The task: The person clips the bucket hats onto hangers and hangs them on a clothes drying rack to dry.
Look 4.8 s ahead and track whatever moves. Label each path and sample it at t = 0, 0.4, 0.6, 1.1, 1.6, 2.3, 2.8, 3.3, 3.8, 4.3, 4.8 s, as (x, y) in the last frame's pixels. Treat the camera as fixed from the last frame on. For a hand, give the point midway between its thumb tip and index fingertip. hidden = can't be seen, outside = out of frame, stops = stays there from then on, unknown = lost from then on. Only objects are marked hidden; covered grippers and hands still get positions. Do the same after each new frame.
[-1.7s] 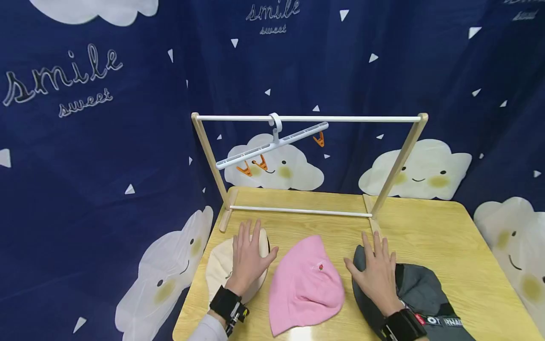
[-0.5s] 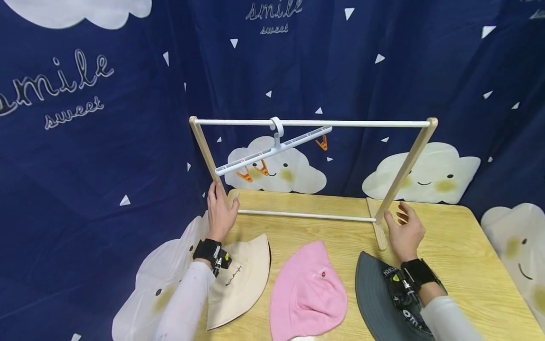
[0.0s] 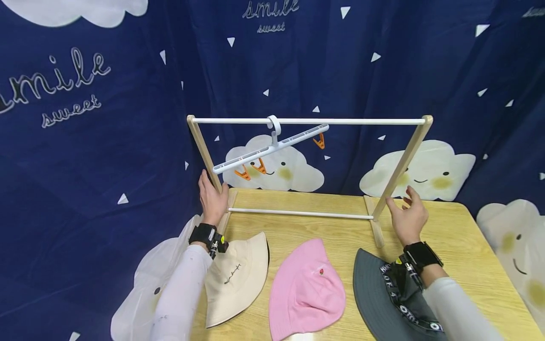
wooden drying rack with white rails: (309, 121) (309, 121) (309, 121) (307, 121) (307, 122) (310, 121) (316, 122) (322, 123) (328, 123) (334, 123) (343, 124)
left hand: (217, 176) (214, 170) (215, 169) (215, 171) (217, 173) (219, 174) (223, 175) (227, 175) (230, 176) (233, 176) (240, 175)
right hand: (401, 191) (404, 179) (399, 179) (399, 176) (399, 175) (401, 177) (407, 177) (413, 177) (419, 178) (425, 180) (435, 182)

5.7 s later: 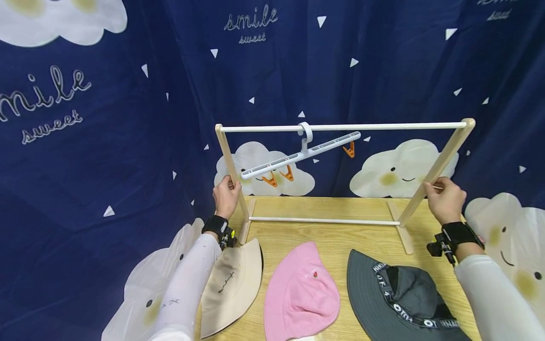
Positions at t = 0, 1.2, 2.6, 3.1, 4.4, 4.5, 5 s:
left hand: (239, 181) (234, 194) (236, 240) (234, 250) (225, 266) (225, 267) (222, 271)
right hand: (432, 182) (423, 195) (379, 195) (357, 190) (289, 181) (286, 181) (274, 182)

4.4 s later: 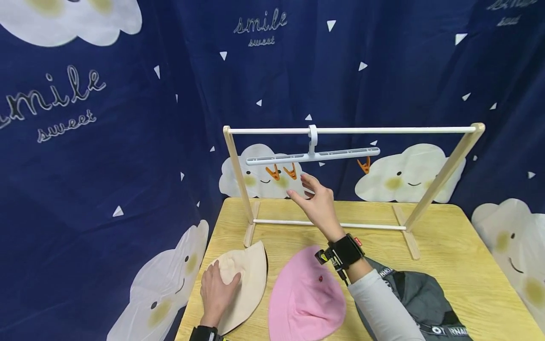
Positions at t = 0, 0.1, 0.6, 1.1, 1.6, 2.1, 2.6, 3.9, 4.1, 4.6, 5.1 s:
left hand: (230, 268) (230, 268) (226, 272) (221, 275) (218, 278) (216, 281) (216, 282) (218, 285) (218, 286) (218, 288) (217, 290)
right hand: (296, 183) (293, 183) (281, 184) (276, 181) (273, 177) (271, 170) (273, 166) (266, 160) stops

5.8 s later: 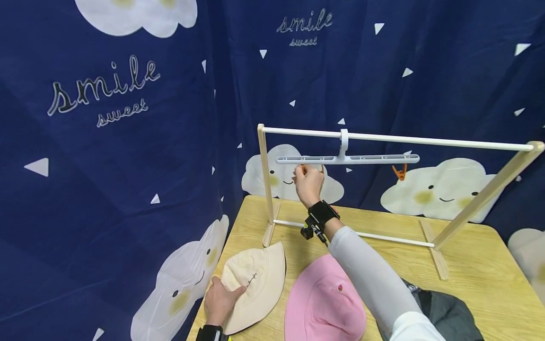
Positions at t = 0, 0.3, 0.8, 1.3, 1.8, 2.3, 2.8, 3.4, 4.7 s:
left hand: (235, 286) (234, 286) (231, 277) (233, 266) (240, 253) (250, 253) (255, 254) (252, 253) (250, 247)
right hand: (299, 168) (299, 172) (302, 177) (303, 178) (304, 180) (303, 182) (303, 181) (303, 182) (307, 186)

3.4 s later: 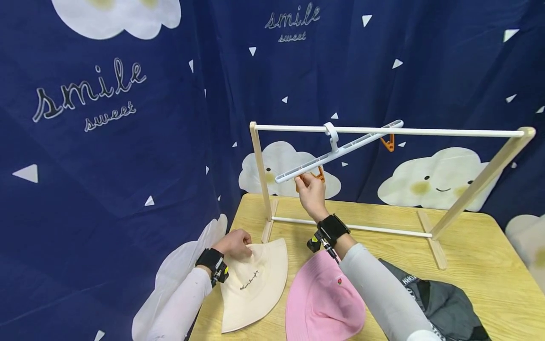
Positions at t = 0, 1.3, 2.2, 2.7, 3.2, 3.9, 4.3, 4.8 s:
cream bucket hat: (253, 281) (250, 273) (246, 262) (246, 254) (254, 244) (270, 241) (277, 243) (279, 244)
left hand: (250, 251) (247, 244) (244, 238) (243, 232) (250, 225) (266, 221) (274, 222) (279, 221)

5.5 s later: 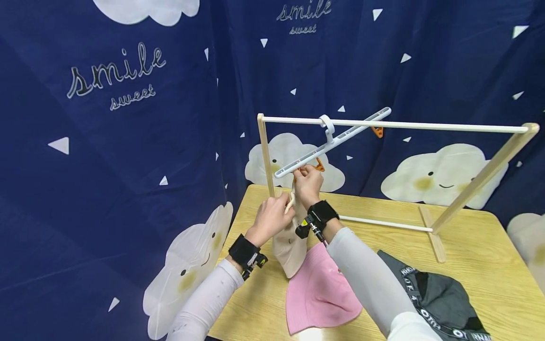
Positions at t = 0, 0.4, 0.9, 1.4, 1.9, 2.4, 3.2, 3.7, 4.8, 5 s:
cream bucket hat: (290, 237) (289, 236) (289, 236) (288, 234) (291, 233) (293, 232) (293, 230) (293, 228) (292, 225) (291, 223)
left hand: (291, 208) (291, 208) (289, 203) (289, 203) (290, 208) (293, 207) (300, 199) (299, 196) (298, 191) (298, 188)

